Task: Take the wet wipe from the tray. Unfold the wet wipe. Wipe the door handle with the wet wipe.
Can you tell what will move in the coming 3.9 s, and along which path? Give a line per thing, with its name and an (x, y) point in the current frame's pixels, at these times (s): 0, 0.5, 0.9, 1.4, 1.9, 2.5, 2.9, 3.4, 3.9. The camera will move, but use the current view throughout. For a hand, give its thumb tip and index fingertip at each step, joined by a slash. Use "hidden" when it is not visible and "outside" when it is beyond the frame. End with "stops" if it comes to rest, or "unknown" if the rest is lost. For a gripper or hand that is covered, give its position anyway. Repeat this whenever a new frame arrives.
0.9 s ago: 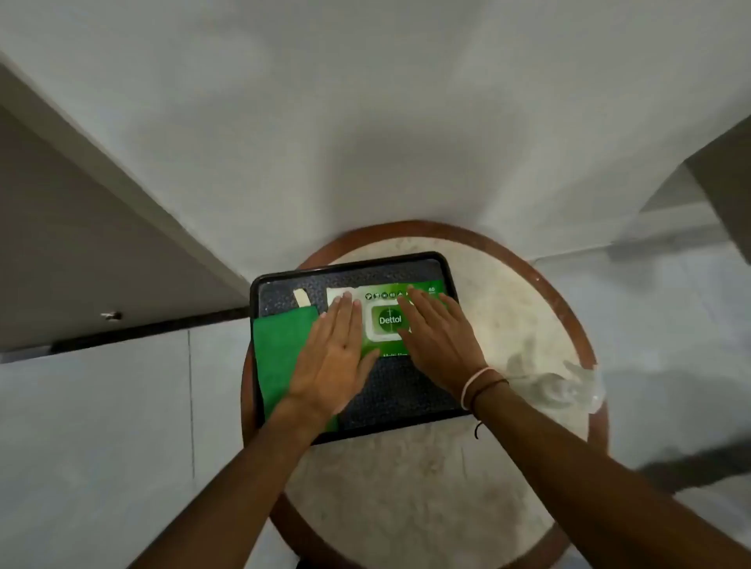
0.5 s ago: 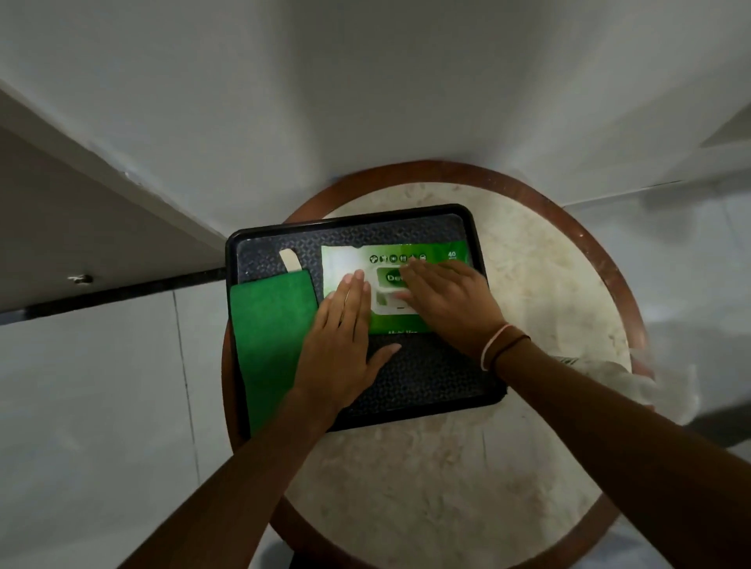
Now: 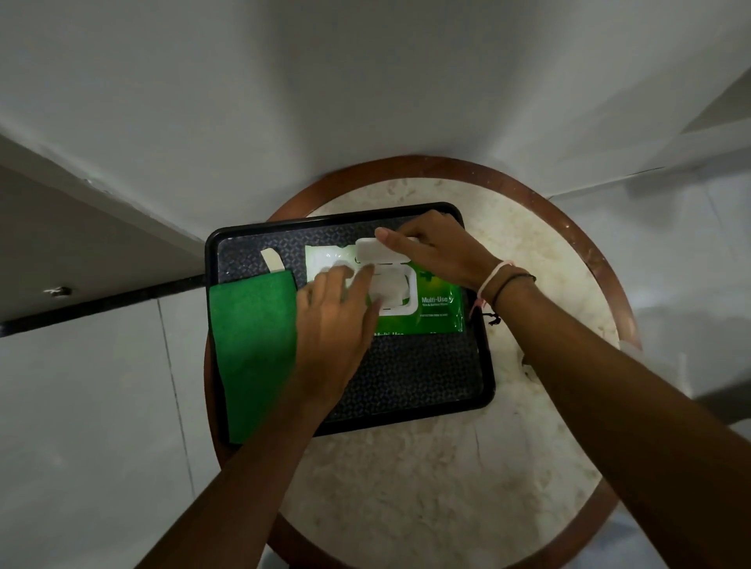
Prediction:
white wet wipe: (388, 285) (331, 313) (81, 217) hidden hidden hidden hidden hidden hidden
flip lid of the green Dettol wipes pack: (383, 250) (385, 281) (380, 284) stops
left hand: (371, 299)/(361, 277) (309, 311)/(314, 308) outside unknown
right hand: (380, 231)/(412, 266) (377, 308)/(380, 265) (186, 188)/(95, 166) unknown

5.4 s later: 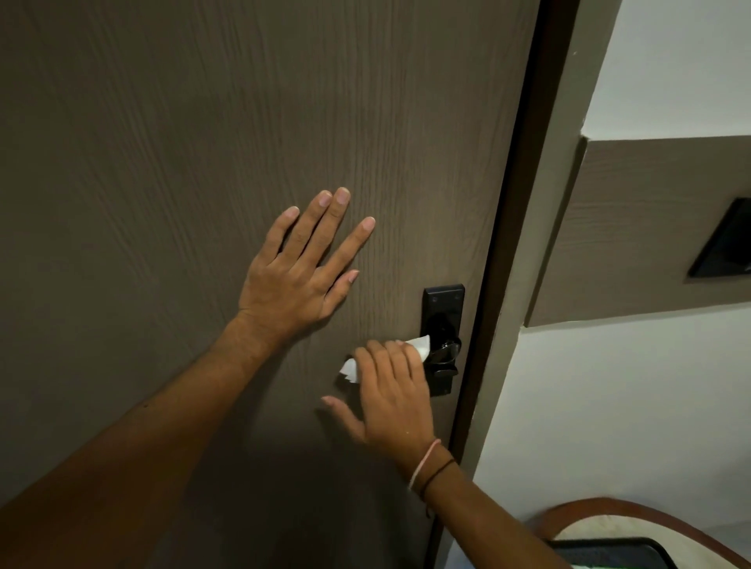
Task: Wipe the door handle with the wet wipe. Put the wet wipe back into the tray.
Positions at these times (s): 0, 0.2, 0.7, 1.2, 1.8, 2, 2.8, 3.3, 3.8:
white wet wipe: (387, 358) (366, 358) (434, 353) (381, 351) (434, 352) (440, 348) (456, 341) (366, 405) (579, 473)
left hand: (351, 262)/(359, 211) (349, 261)/(357, 211) (347, 262)/(356, 212) (350, 260)/(357, 208) (349, 262)/(357, 211) (349, 260)/(355, 208) (351, 262)/(359, 211) (343, 277)/(341, 234) (547, 474)/(542, 468)
right hand: (325, 392)/(358, 346) (321, 399)/(342, 344) (388, 392)/(418, 334) (322, 400)/(350, 339) (393, 362)/(452, 323) (409, 352)/(448, 326) (431, 360)/(454, 332) (397, 402)/(381, 378) (599, 455)/(583, 446)

